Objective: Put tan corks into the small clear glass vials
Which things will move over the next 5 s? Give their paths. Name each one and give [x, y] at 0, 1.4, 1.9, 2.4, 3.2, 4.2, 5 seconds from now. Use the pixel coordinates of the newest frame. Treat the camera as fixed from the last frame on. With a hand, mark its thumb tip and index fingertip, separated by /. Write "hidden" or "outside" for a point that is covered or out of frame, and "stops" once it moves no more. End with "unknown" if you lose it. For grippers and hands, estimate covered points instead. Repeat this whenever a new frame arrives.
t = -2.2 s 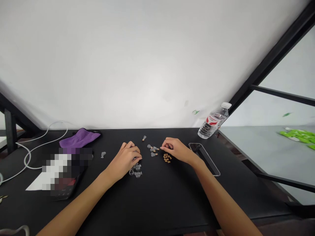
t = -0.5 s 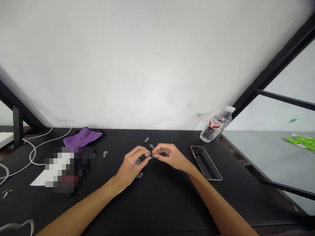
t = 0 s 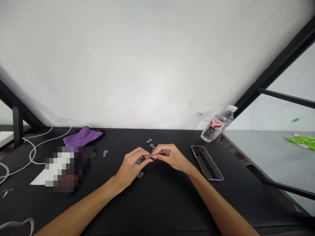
small clear glass vial: [149, 157] [159, 146] [158, 149] [158, 149] [158, 149] hidden hidden
small clear glass vial: hidden [137, 152] [146, 156] [147, 153] [148, 153] [149, 154] [147, 152]
tan cork: hidden hidden hidden hidden [162, 149] [152, 154] [150, 151]
left hand: [152, 160]/[151, 157] [141, 152]/[141, 153] [147, 157]/[151, 155] [147, 156]/[151, 154] stops
right hand: [153, 157]/[152, 156] [161, 144]/[161, 146] [162, 147]/[162, 150] [167, 147]/[167, 150] [162, 150]/[160, 149] [153, 154]/[153, 155] [150, 150]/[149, 152]

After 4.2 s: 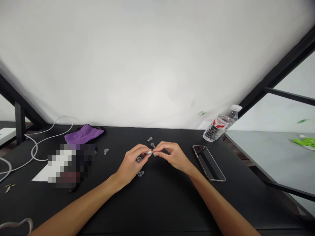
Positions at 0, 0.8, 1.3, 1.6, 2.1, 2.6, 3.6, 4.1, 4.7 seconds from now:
small clear glass vial: hidden hidden hidden hidden hidden [140, 159] [147, 153] [148, 154] [150, 154]
tan cork: hidden hidden hidden hidden hidden hidden [172, 156] [152, 154] [153, 153]
left hand: [150, 154]/[153, 152] [148, 153]/[152, 150] [150, 151]/[150, 151] [149, 148]/[152, 143] [137, 153]/[140, 152] [141, 158]/[144, 160] [145, 154]/[149, 152] [149, 155]/[149, 153] [151, 158]/[150, 156]
right hand: [154, 153]/[154, 154] [151, 149]/[150, 151] [166, 136]/[162, 139] [165, 136]/[161, 139] [169, 136]/[166, 139] [169, 135]/[167, 139] [171, 155]/[172, 156] [153, 155]/[153, 155] [154, 152]/[152, 153]

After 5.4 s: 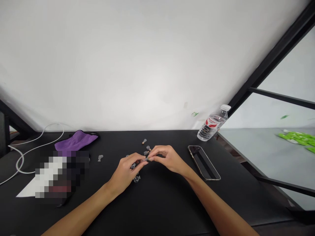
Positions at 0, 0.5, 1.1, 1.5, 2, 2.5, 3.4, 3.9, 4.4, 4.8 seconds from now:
small clear glass vial: hidden hidden hidden hidden [135, 169] [139, 160] [145, 160] stops
tan cork: hidden hidden hidden hidden hidden [166, 155] [149, 159] stops
left hand: [146, 163]/[147, 161] [146, 165]/[147, 164] [145, 164]/[146, 155] [136, 163]/[136, 164] [134, 172]/[135, 170] [138, 163]/[141, 160] [143, 162]/[147, 158] stops
right hand: [149, 159]/[148, 158] [149, 159]/[147, 158] [150, 157]/[150, 157] [151, 157]/[150, 158] [153, 154]/[153, 155] [166, 154]/[167, 156] [150, 159]/[150, 158] [150, 160]/[149, 159] stops

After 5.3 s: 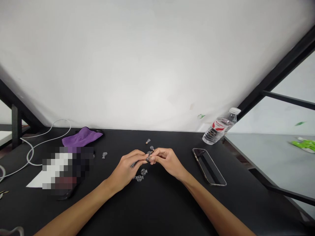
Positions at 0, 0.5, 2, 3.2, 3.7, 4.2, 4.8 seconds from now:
small clear glass vial: hidden hidden [146, 170] [150, 160] [150, 159] [149, 159] [148, 158]
tan cork: hidden hidden [166, 153] [153, 161] [153, 160] [152, 159] [150, 159]
left hand: [145, 161]/[150, 159] [148, 162]/[152, 158] [149, 168]/[148, 167] [150, 163]/[149, 161] [150, 162]/[148, 160] stops
right hand: [150, 158]/[151, 160] [152, 157]/[152, 158] [166, 152]/[166, 155] [154, 163]/[153, 161] [153, 162]/[152, 160] [153, 160]/[151, 160] [150, 159]/[149, 160]

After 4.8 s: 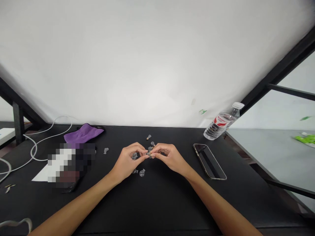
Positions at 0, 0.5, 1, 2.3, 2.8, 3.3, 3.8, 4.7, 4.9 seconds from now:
small clear glass vial: hidden hidden hidden [149, 160] [151, 157] [151, 157] [150, 158] [161, 147] [163, 152]
tan cork: hidden hidden hidden [166, 153] [154, 156] [153, 156] [152, 156] [164, 147] hidden
left hand: [149, 155]/[148, 156] [148, 155]/[147, 156] [149, 160]/[149, 144] [151, 162]/[151, 159] [151, 160]/[152, 156] [151, 158]/[151, 158] [151, 160]/[150, 162] [136, 150]/[138, 152] [135, 150]/[139, 150]
right hand: [151, 154]/[150, 155] [150, 154]/[150, 156] [154, 152]/[154, 153] [164, 153]/[166, 154] [154, 157]/[154, 157] [153, 156]/[153, 158] [152, 155]/[153, 159] [164, 145]/[165, 148] [166, 150]/[168, 153]

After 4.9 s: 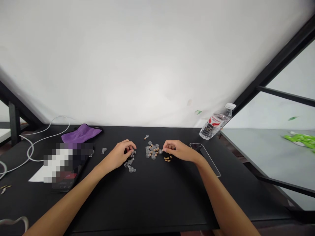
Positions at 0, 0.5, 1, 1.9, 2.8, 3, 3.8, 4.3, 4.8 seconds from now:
small clear glass vial: hidden [133, 155] [137, 154] [147, 154] [146, 153] [146, 152] [147, 153] [139, 147] [146, 146]
tan cork: hidden hidden [167, 158] [149, 155] [149, 154] [149, 152] [149, 153] [142, 146] hidden
left hand: [133, 149]/[136, 150] [135, 150]/[137, 152] [138, 156]/[141, 153] [148, 157]/[146, 154] [147, 156]/[144, 153] [148, 156]/[145, 149] [146, 153]/[145, 153] [139, 146]/[141, 146] [145, 144]/[145, 146]
right hand: [162, 149]/[165, 152] [160, 151]/[163, 153] [166, 160]/[169, 159] [150, 156]/[150, 156] [148, 154]/[149, 154] [149, 153]/[151, 153] [148, 152]/[149, 154] [155, 142]/[155, 143] [159, 140]/[157, 142]

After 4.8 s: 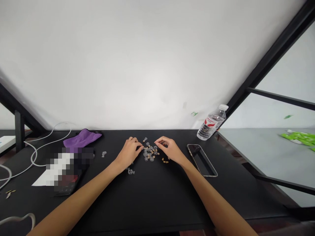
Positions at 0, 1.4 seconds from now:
left hand: [144, 146]/[144, 148] [138, 152]/[137, 150]
right hand: [156, 142]/[155, 144] [153, 151]/[152, 151]

